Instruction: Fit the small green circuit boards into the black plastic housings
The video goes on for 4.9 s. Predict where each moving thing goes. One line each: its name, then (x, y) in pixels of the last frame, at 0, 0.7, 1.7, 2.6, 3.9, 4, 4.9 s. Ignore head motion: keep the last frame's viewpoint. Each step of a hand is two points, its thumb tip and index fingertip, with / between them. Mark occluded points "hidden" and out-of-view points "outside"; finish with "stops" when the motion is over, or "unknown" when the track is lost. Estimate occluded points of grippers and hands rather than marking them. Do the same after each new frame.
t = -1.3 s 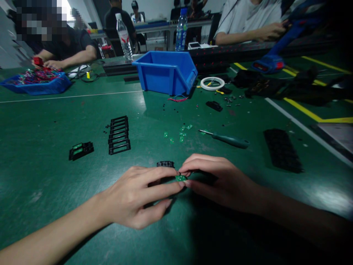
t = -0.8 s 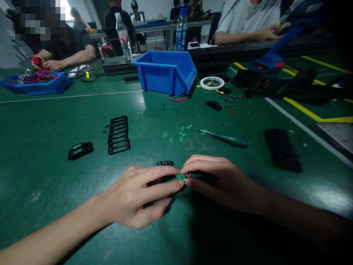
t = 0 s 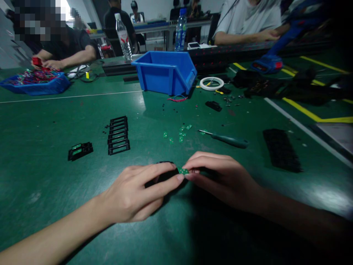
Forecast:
right hand: (189, 178)/(184, 175) (191, 177)/(185, 174) (190, 182)/(186, 178) (189, 182)/(186, 180) (189, 187)/(186, 183) stops

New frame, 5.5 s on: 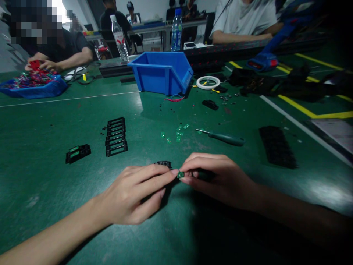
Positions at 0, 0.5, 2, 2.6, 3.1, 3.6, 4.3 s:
small green circuit board: (181, 174) (181, 172) (182, 175) (182, 175) (182, 174) (183, 172) (204, 151)
left hand: (160, 191)/(177, 175) (160, 190)/(178, 173) (163, 193)/(182, 177) (163, 193)/(181, 177) (163, 192)/(181, 177) (162, 188)/(179, 173) (162, 187)/(179, 166)
right hand: (185, 182)/(181, 178) (186, 178)/(179, 171) (184, 184)/(179, 172) (184, 183)/(179, 173) (184, 183)/(179, 174) (185, 182)/(179, 172) (207, 149)/(197, 154)

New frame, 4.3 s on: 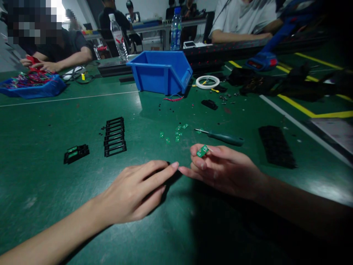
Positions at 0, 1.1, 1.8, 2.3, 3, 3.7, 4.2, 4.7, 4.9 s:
small green circuit board: (202, 151) (203, 147) (203, 144) stops
right hand: (205, 149)/(196, 154) (205, 144)/(197, 148) (204, 142)/(196, 145) (204, 142)/(197, 146) (204, 142)/(197, 145) (204, 143)/(198, 145) (203, 142)/(197, 145) (204, 141)/(198, 144) (205, 140)/(199, 144)

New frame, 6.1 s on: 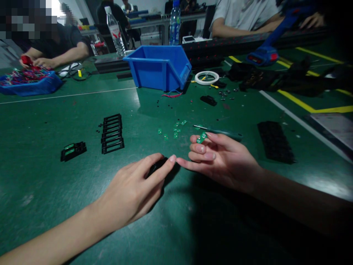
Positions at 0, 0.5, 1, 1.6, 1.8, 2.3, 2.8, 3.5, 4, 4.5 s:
small green circuit board: (202, 138) (201, 138) (201, 139) (200, 142) (200, 143) (200, 143) (198, 147) (185, 175) (182, 177) (181, 180)
left hand: (159, 182)/(175, 159) (158, 183)/(177, 161) (158, 184)/(180, 164) (159, 185)/(181, 165) (161, 187)/(183, 164) (160, 187)/(180, 163) (160, 188)/(170, 171) (165, 197)/(162, 200) (165, 199)/(162, 200) (165, 201)/(163, 202)
right hand: (205, 135)/(198, 141) (204, 136)/(196, 141) (203, 137)/(195, 142) (202, 138)/(195, 144) (201, 139)/(194, 144) (203, 142)/(194, 145) (203, 145)/(196, 147) (184, 178)/(177, 176) (180, 183)/(175, 180) (179, 187)/(174, 181)

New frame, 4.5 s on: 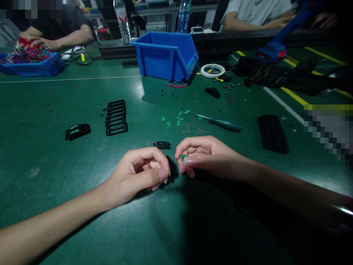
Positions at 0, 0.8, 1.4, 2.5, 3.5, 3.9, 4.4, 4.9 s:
small green circuit board: (184, 157) (183, 158) (183, 158) (183, 158) (183, 149) (185, 149) (183, 138) (188, 142)
left hand: (169, 172)/(166, 174) (169, 172)/(166, 175) (169, 173)/(165, 176) (170, 174)/(165, 174) (161, 181)/(145, 187) (156, 153)/(148, 154) (157, 149)/(158, 148) (158, 155)/(161, 149)
right hand: (182, 162)/(177, 159) (182, 163)/(176, 159) (182, 164)/(177, 159) (182, 163)/(177, 159) (184, 151)/(177, 149) (185, 150)/(179, 150) (183, 134)/(178, 141) (187, 135)/(184, 145)

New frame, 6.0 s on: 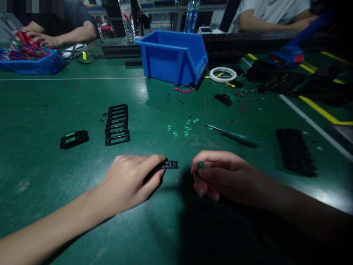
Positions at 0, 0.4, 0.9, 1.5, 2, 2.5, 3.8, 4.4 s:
small green circuit board: (200, 166) (199, 170) (195, 172) (195, 175) (195, 178) (195, 179) (195, 187) (195, 185)
left hand: (161, 173)/(165, 164) (161, 173)/(165, 165) (162, 173)/(166, 164) (162, 173)/(167, 163) (162, 173)/(166, 163) (162, 172)/(168, 160) (169, 210)/(189, 188) (168, 210)/(190, 188)
right hand: (199, 170)/(194, 176) (197, 178)/(191, 169) (199, 181)/(183, 166) (201, 184)/(183, 167) (200, 184)/(184, 171) (201, 184)/(185, 173) (201, 190)/(183, 178) (199, 187)/(188, 183)

